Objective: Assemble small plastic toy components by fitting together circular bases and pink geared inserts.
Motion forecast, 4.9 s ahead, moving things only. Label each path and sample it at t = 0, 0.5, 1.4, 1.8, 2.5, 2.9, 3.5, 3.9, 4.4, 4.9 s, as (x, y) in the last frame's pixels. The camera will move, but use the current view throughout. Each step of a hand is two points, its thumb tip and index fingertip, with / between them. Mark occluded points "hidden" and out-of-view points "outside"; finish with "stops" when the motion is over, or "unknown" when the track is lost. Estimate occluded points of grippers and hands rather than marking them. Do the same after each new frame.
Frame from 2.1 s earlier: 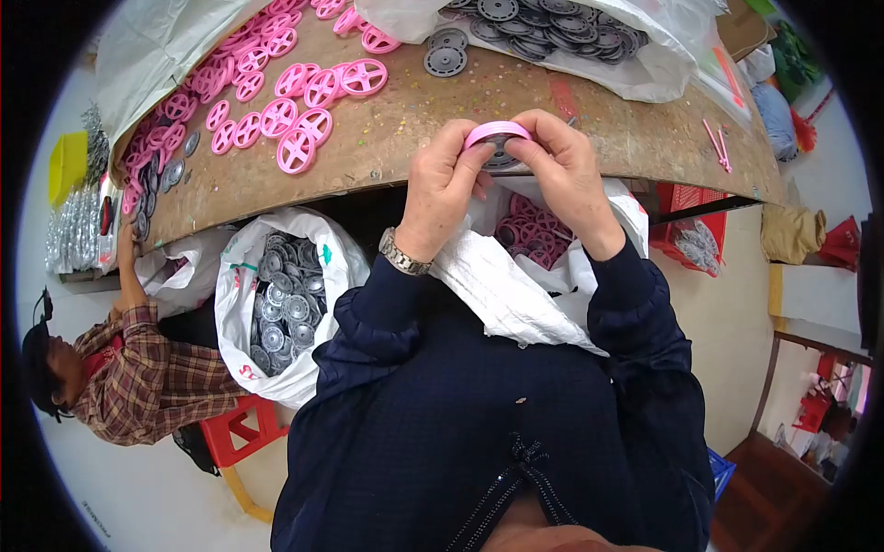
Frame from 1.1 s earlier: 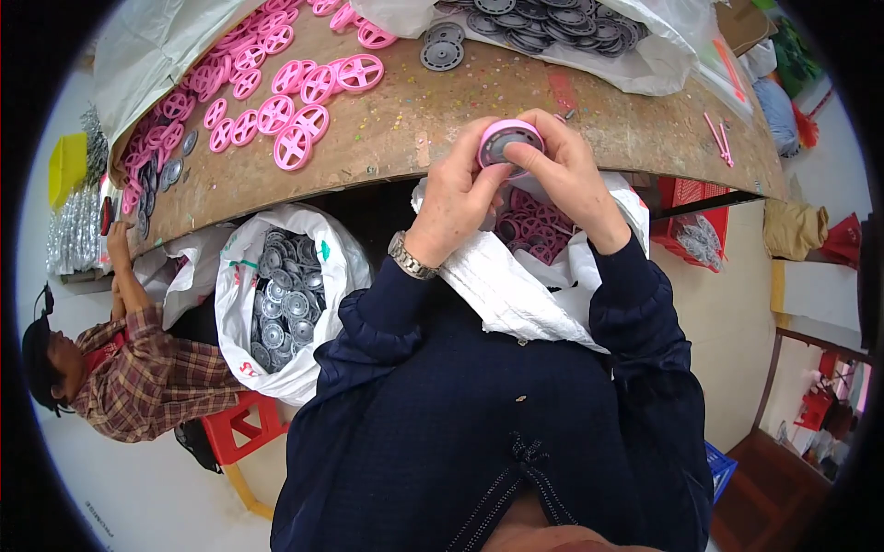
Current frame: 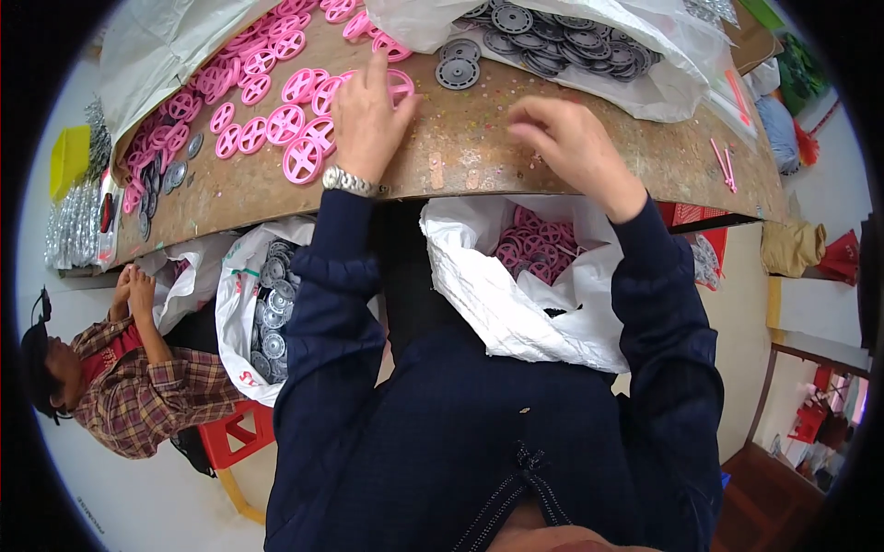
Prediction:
pink spoked wheel: (394, 88) (428, 136) (455, 138) (460, 138) (465, 160) (493, 176) (506, 190) (493, 205) (496, 239) (548, 247)
grey hubcap disc: (457, 73) (451, 73) (491, 101) (473, 132) (470, 162) (493, 180) (508, 196) (493, 201) (494, 237) (548, 247)
left hand: (414, 95)/(384, 53) (454, 152)/(403, 86) (444, 131)/(433, 97) (410, 120)/(470, 108) (468, 156)/(479, 131) (492, 181)/(495, 149) (495, 179)/(500, 167) (484, 191)/(491, 170) (489, 234)/(492, 202) (512, 246)/(506, 201)
right hand: (517, 133)/(516, 120) (442, 75)/(473, 57) (514, 113)/(513, 102) (508, 146)/(501, 135) (512, 168)/(493, 139) (510, 170)/(501, 149) (515, 173)/(509, 168) (512, 189)/(501, 179) (504, 223)/(498, 208) (559, 236)/(561, 221)

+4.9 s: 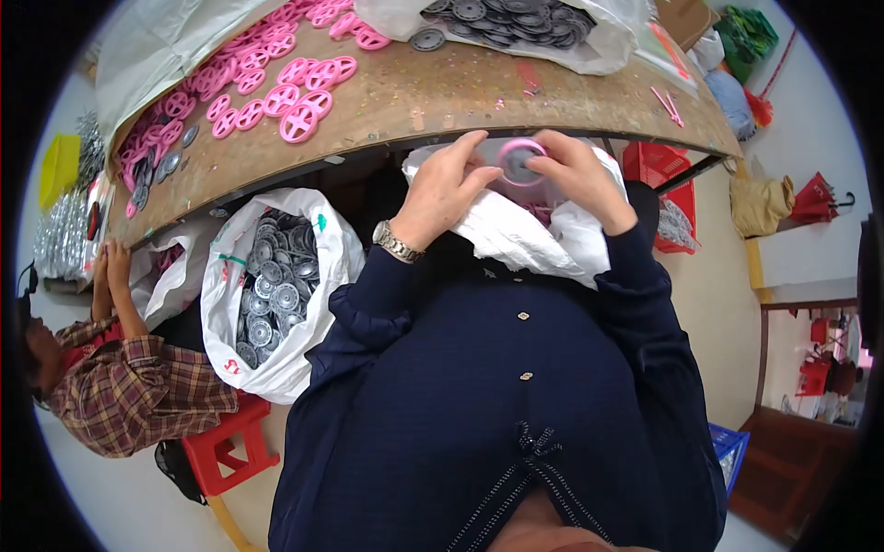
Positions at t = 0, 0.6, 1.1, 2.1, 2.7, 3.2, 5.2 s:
pink spoked wheel: (298, 124) (302, 118) (306, 117) (405, 92) (435, 95) (470, 106) (496, 121)
grey hubcap disc: hidden hidden hidden hidden (496, 63) (478, 93) (497, 127)
left hand: (490, 171)/(481, 136) (328, 115)/(284, 99) (328, 116)/(279, 99) (421, 112)/(380, 63) (451, 119)/(413, 59) (478, 134)/(448, 68) (487, 145)/(474, 110)
right hand: (531, 164)/(531, 155) (540, 193)/(537, 182) (528, 169)/(524, 164) (542, 34)/(543, 26) (517, 57)/(511, 62) (497, 86)/(495, 91) (498, 129)/(494, 116)

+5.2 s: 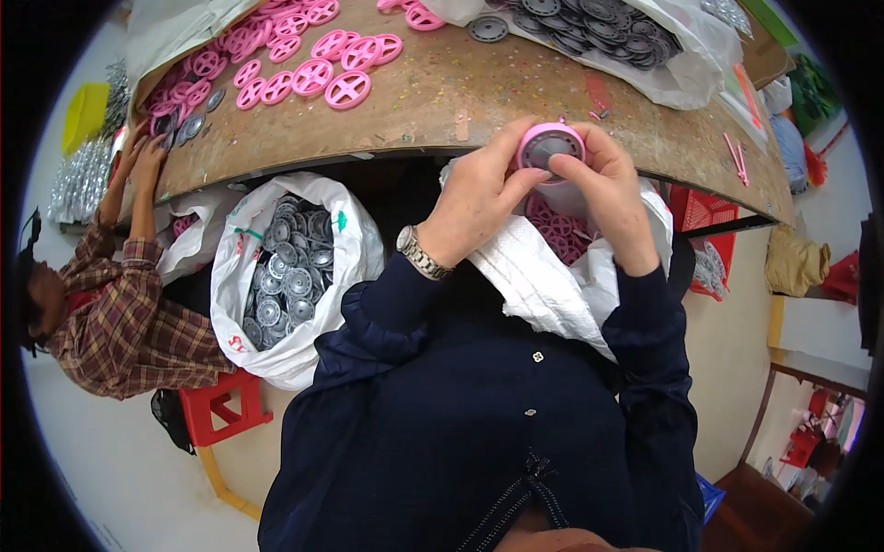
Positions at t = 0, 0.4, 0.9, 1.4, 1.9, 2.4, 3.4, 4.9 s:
pink spoked wheel: (348, 90) (349, 87) (369, 88) (378, 90) (390, 89) (483, 118) (519, 124) (589, 184)
grey hubcap disc: (488, 29) (488, 29) (488, 29) (484, 32) (491, 43) (492, 108) (520, 133) (591, 188)
left hand: (535, 174)/(527, 128) (372, 90)/(340, 70) (379, 96)/(366, 95) (401, 101)/(359, 70) (411, 104)/(364, 64) (493, 142)/(468, 71) (503, 135)/(514, 121) (440, 74)/(417, 35)
right hand: (551, 159)/(549, 141) (591, 194)/(589, 176) (536, 94)/(535, 83) (479, 32)/(504, 25) (490, 38)/(505, 34) (504, 98)/(504, 100) (530, 128)/(524, 111) (590, 190)/(586, 174)

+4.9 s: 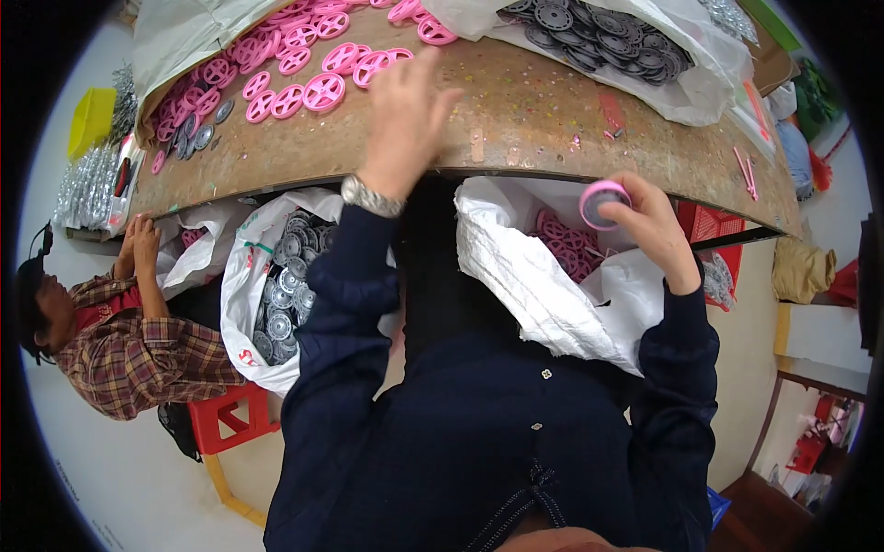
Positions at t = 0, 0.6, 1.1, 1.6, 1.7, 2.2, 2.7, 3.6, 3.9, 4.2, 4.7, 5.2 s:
pink spoked wheel: (372, 69) (376, 70) (448, 106) (446, 98) (442, 91) (503, 113) (516, 126) (546, 154) (553, 158) (557, 164) (599, 249) hidden
grey hubcap disc: hidden hidden hidden hidden (597, 52) (517, 102) (518, 128) (544, 158) (552, 162) (555, 169) hidden hidden
grey hubcap disc: hidden hidden hidden (584, 70) (575, 93) stops
left hand: (458, 92)/(436, 51) (389, 78)/(378, 77) (458, 129)/(448, 115) (451, 115)/(439, 109) (441, 106)/(432, 105) (461, 102)/(483, 102) (502, 126)/(503, 112) (530, 152)/(534, 139) (545, 176)/(543, 143) (545, 180)/(549, 143) (425, 74)/(418, 54) (399, 66)/(398, 64)
right hand: (605, 210)/(602, 194) (598, 158)/(592, 148) (588, 61)/(590, 58) (597, 50)/(603, 49) (609, 48)/(614, 48) (546, 119)/(547, 110) (539, 152)/(539, 128) (555, 156)/(551, 148) (551, 156)/(546, 147) (555, 167)/(551, 161) (620, 240)/(623, 220) (593, 104)/(597, 90)

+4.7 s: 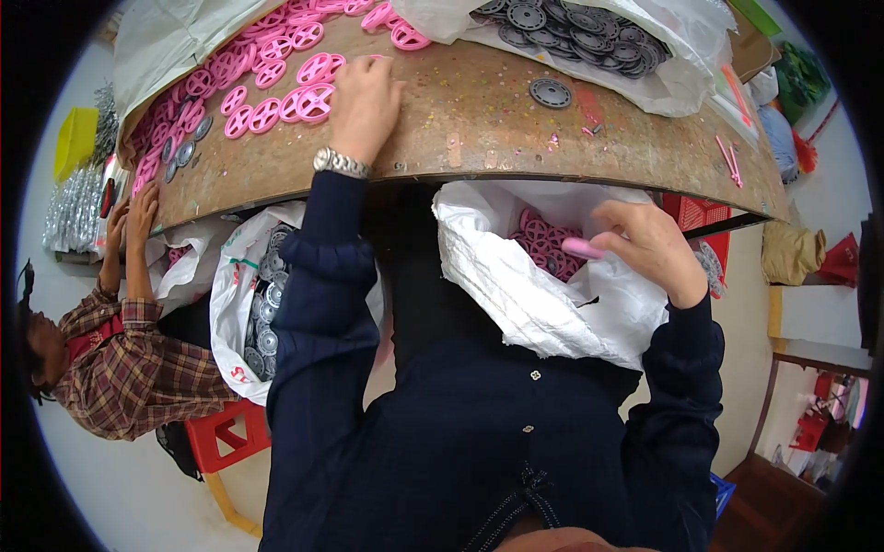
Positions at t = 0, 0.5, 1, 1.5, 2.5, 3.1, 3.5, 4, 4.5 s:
pink spoked wheel: (370, 69) (375, 70) (451, 110) (464, 123) (522, 154) (524, 171) (520, 154) (530, 163) (572, 242)
grey hubcap disc: (550, 92) (550, 93) (547, 93) (556, 98) (521, 156) (522, 180) (519, 156) (530, 166) (572, 246)
left hand: (398, 81)/(390, 61) (372, 75)/(371, 72) (414, 105)/(433, 107) (430, 116)/(447, 121) (495, 145)/(507, 138) (511, 166)/(512, 154) (513, 172)/(511, 138) (521, 181)/(515, 145) (372, 107)/(329, 72)
right hand: (603, 237)/(606, 217) (569, 102)/(573, 87) (538, 103)/(552, 82) (550, 96)/(567, 80) (530, 144)/(527, 127) (532, 165)/(531, 159) (534, 168)/(526, 134) (533, 169)/(528, 141) (592, 235)/(587, 215)

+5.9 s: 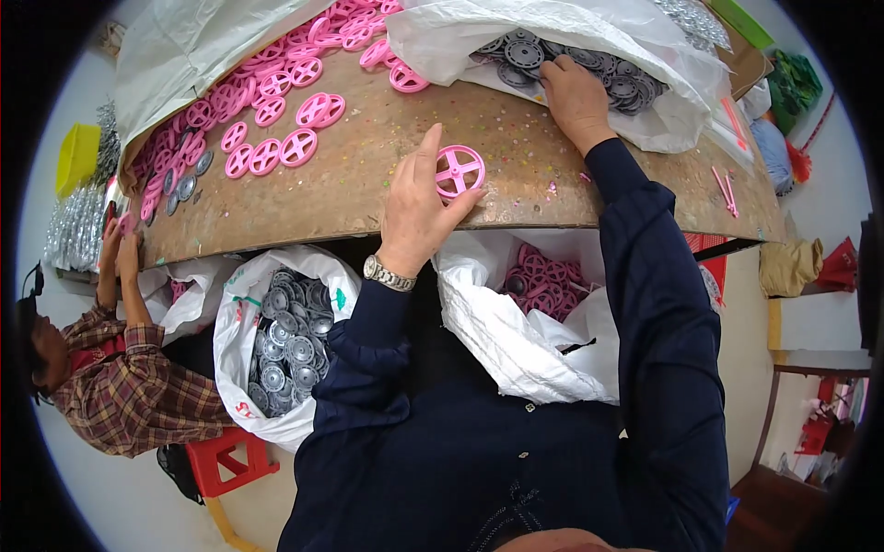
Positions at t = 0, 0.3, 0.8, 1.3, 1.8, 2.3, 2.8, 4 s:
pink spoked wheel: (457, 171) (456, 172) (483, 193) (493, 202) (499, 212) (496, 219) (513, 234) (524, 233)
grey hubcap disc: hidden hidden (503, 175) (511, 181) (500, 193) (495, 203) (512, 225) (526, 223)
left hand: (475, 194)/(437, 126) (478, 193)/(431, 123) (500, 205)/(464, 133) (443, 170)/(506, 166) (450, 176)/(506, 175) (492, 203)/(506, 183) (509, 227)/(512, 204) (508, 229)/(513, 214)
right hand: (546, 79)/(547, 73) (545, 91)/(546, 89) (539, 194)/(531, 185) (545, 207)/(542, 199) (529, 235)/(524, 219) (527, 223)/(530, 198) (526, 220)/(520, 210) (529, 236)/(523, 202)

